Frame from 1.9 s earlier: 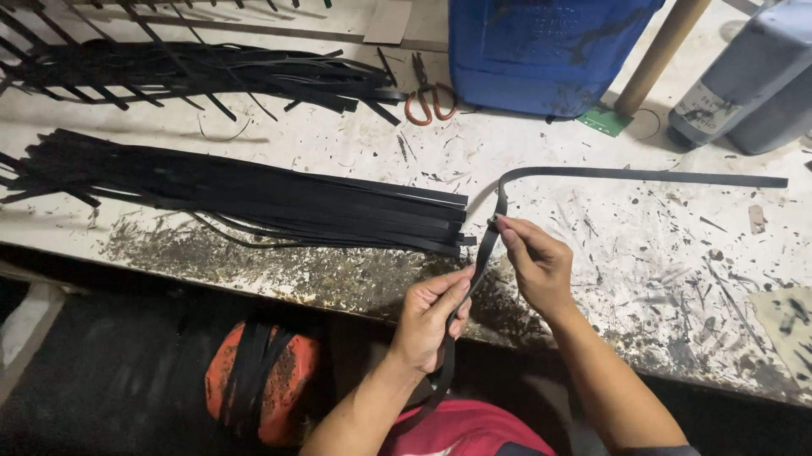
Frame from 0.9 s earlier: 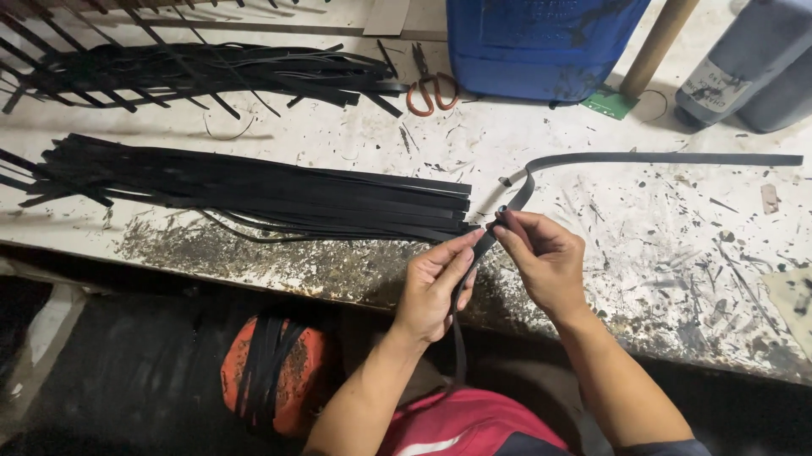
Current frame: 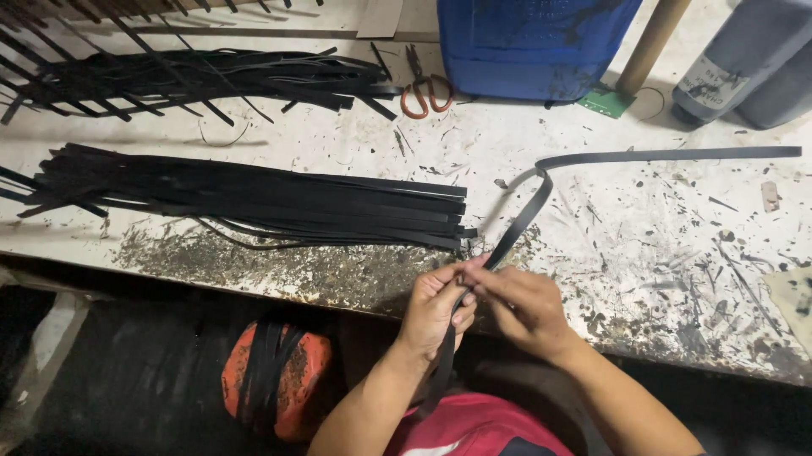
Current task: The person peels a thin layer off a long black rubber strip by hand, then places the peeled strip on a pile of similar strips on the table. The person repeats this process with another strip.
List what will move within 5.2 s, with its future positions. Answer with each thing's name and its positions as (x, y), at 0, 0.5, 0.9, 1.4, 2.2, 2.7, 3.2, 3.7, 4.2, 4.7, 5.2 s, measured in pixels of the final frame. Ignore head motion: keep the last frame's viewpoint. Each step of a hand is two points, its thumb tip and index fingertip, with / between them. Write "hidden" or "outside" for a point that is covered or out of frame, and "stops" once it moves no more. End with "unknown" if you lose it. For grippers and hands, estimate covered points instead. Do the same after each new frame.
long black rubber strip: (539, 198) (532, 199) (495, 198) (515, 208) (544, 195) (528, 189) (525, 180) (521, 162) (538, 169) (562, 149) (547, 135)
small reddish hand tool: (462, 276) (454, 283) (481, 243) (494, 231) (509, 221) (452, 277) (486, 238) (476, 255) (451, 282) (508, 218) (459, 276)
left hand: (472, 273)/(484, 262) (470, 277)/(481, 262) (475, 276)/(483, 266) (465, 277)/(475, 265) (461, 281)/(470, 266) (463, 276)/(476, 275) (464, 278)/(476, 263) (463, 280)/(472, 266) (464, 276)/(476, 258) (465, 286)/(474, 268) (464, 286)/(475, 275)
right hand: (481, 292)/(473, 278) (469, 294)/(460, 280) (490, 256)/(476, 244) (501, 236)/(490, 226) (503, 234)/(505, 222) (464, 292)/(448, 268) (495, 248)/(482, 236) (482, 266)/(468, 256) (464, 296)/(451, 280) (515, 226)/(502, 213) (470, 292)/(459, 283)

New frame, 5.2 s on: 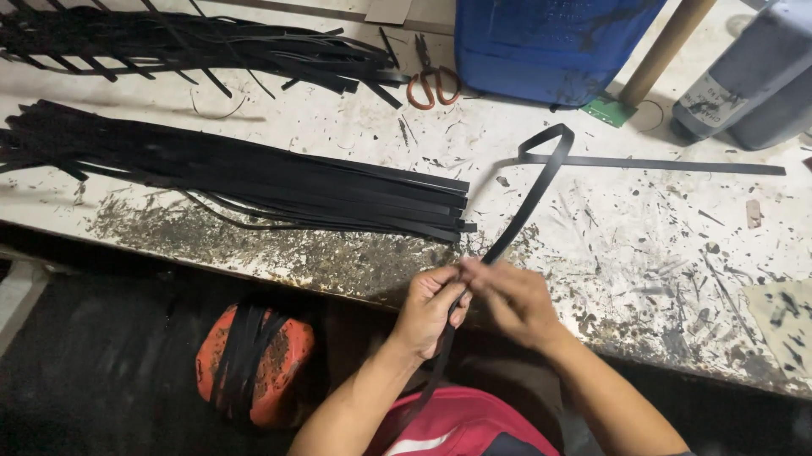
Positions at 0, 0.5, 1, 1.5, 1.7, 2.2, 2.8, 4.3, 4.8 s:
long black rubber strip: (565, 134) (541, 120) (572, 97) (527, 90) (507, 94) (464, 111) (500, 74) (453, 130) (460, 133)
small reddish hand tool: (466, 269) (467, 263) (457, 281) (478, 252) (498, 220) (484, 240) (483, 239) (480, 308) (494, 306)
left hand: (468, 279)/(479, 269) (468, 273)/(479, 264) (469, 277)/(480, 259) (465, 276)/(473, 263) (468, 281)/(478, 267) (463, 271)/(471, 252) (461, 271)/(470, 255) (450, 225)/(437, 201) (441, 213)/(428, 193)
right hand: (475, 284)/(465, 275) (474, 276)/(464, 260) (472, 294)/(461, 278) (486, 263)/(470, 253) (505, 230)/(491, 218) (489, 247)/(475, 237) (490, 255)/(480, 240) (489, 318)/(494, 320) (494, 319)/(495, 314)

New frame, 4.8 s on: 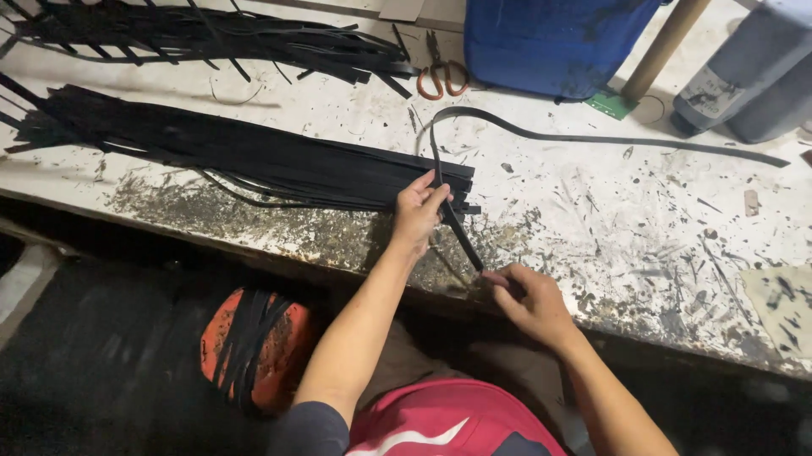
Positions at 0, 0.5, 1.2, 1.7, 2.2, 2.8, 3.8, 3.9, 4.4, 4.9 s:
long black rubber strip: (466, 110) (455, 119) (460, 113) (465, 110) (480, 109) (473, 110) (442, 121) (442, 121) (456, 112) (456, 94)
small reddish hand tool: (494, 277) (507, 277) (483, 290) (485, 289) (482, 293) (481, 289) (433, 261) (432, 246) (430, 247) (477, 179)
left hand: (445, 190)/(432, 173) (450, 205)/(434, 187) (441, 198)/(439, 183) (446, 203)/(437, 185) (444, 200)/(441, 184) (439, 196)/(438, 183) (432, 231)/(435, 216) (433, 240)/(435, 219) (428, 241)/(434, 221) (435, 235)/(439, 210)
right hand: (493, 290)/(494, 286) (498, 285)/(506, 289) (477, 295)/(479, 293) (481, 297)/(482, 294) (485, 301)/(488, 298) (482, 297)/(486, 295) (437, 264)/(436, 268) (436, 250)/(439, 258) (432, 253)/(439, 259) (465, 188)/(466, 205)

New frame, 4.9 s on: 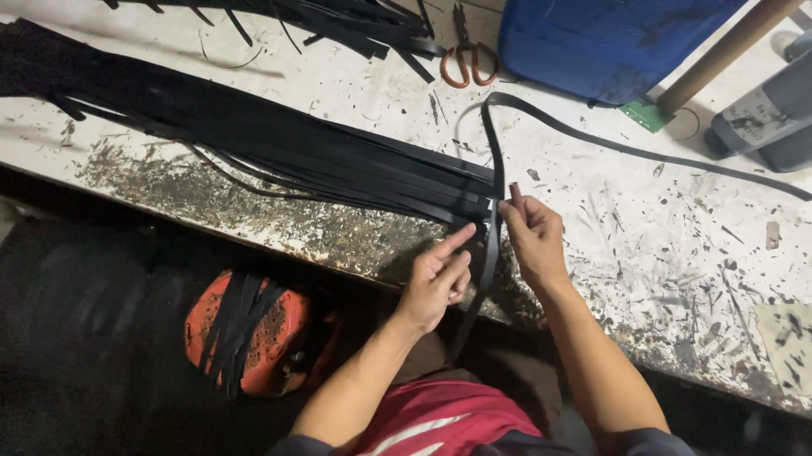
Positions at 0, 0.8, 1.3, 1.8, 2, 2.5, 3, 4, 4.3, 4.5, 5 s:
long black rubber strip: (505, 100) (522, 98) (523, 92) (521, 91) (526, 89) (513, 92) (511, 86) (507, 89) (519, 84) (520, 82) (508, 83)
small reddish hand tool: (516, 196) (490, 220) (477, 244) (492, 218) (484, 236) (473, 249) (493, 214) (494, 229) (488, 244) (498, 228) (505, 228)
left hand: (468, 256)/(473, 227) (471, 252)/(480, 236) (470, 247)/(481, 236) (476, 256)/(484, 240) (476, 257)/(483, 242) (476, 252)/(487, 246) (486, 254)/(496, 241) (489, 249)/(501, 241) (484, 254)/(497, 247) stops
right hand: (501, 205)/(501, 223) (496, 221)/(496, 246) (483, 243)/(484, 248) (492, 234)/(492, 226) (485, 236)/(489, 211) (474, 255)/(472, 222) (496, 219)/(482, 217) (508, 214)/(491, 215) (488, 248)/(481, 233) (501, 229)/(492, 208) (512, 232)/(517, 191)

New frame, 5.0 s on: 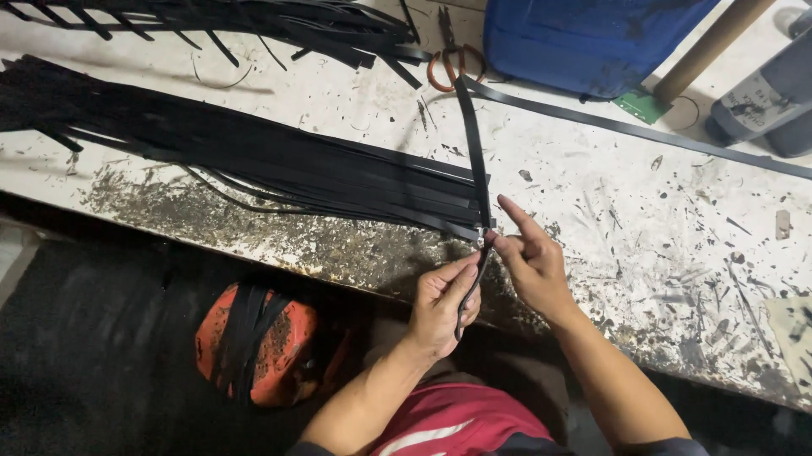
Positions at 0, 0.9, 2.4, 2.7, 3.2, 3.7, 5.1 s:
long black rubber strip: (482, 91) (480, 104) (461, 90) (460, 94) (466, 97) (471, 99) (477, 102)
small reddish hand tool: (490, 237) (479, 237) (464, 289) (466, 298) (475, 283) (490, 260) (470, 304)
left hand: (473, 268)/(484, 252) (469, 271)/(473, 252) (467, 248)/(474, 262) (461, 249)/(468, 261) (473, 244)/(478, 261) (481, 248)/(490, 269) (483, 243)/(487, 264)
right hand: (496, 241)/(500, 199) (484, 248)/(492, 195) (472, 297)/(479, 288) (470, 306)/(478, 301) (484, 289)/(484, 288) (497, 267)/(497, 266) (482, 307)/(485, 306)

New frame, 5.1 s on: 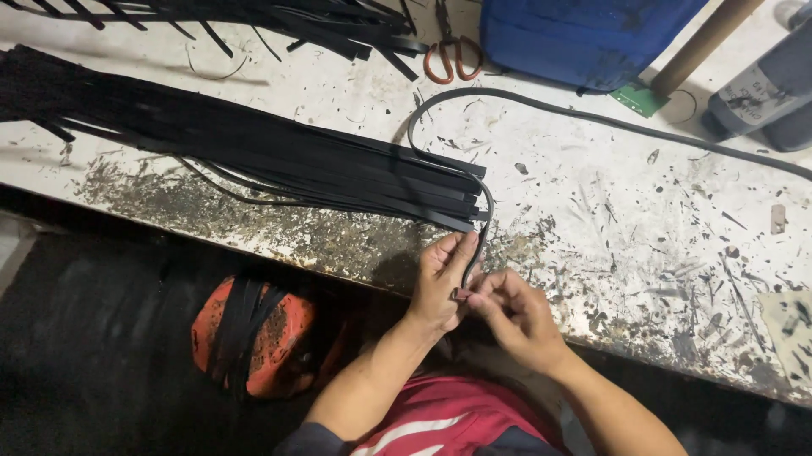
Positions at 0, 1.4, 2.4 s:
small reddish hand tool: (462, 295) (480, 255) (458, 313)
right hand: (473, 299)/(476, 297) (493, 261)/(494, 265) (471, 318)/(479, 321)

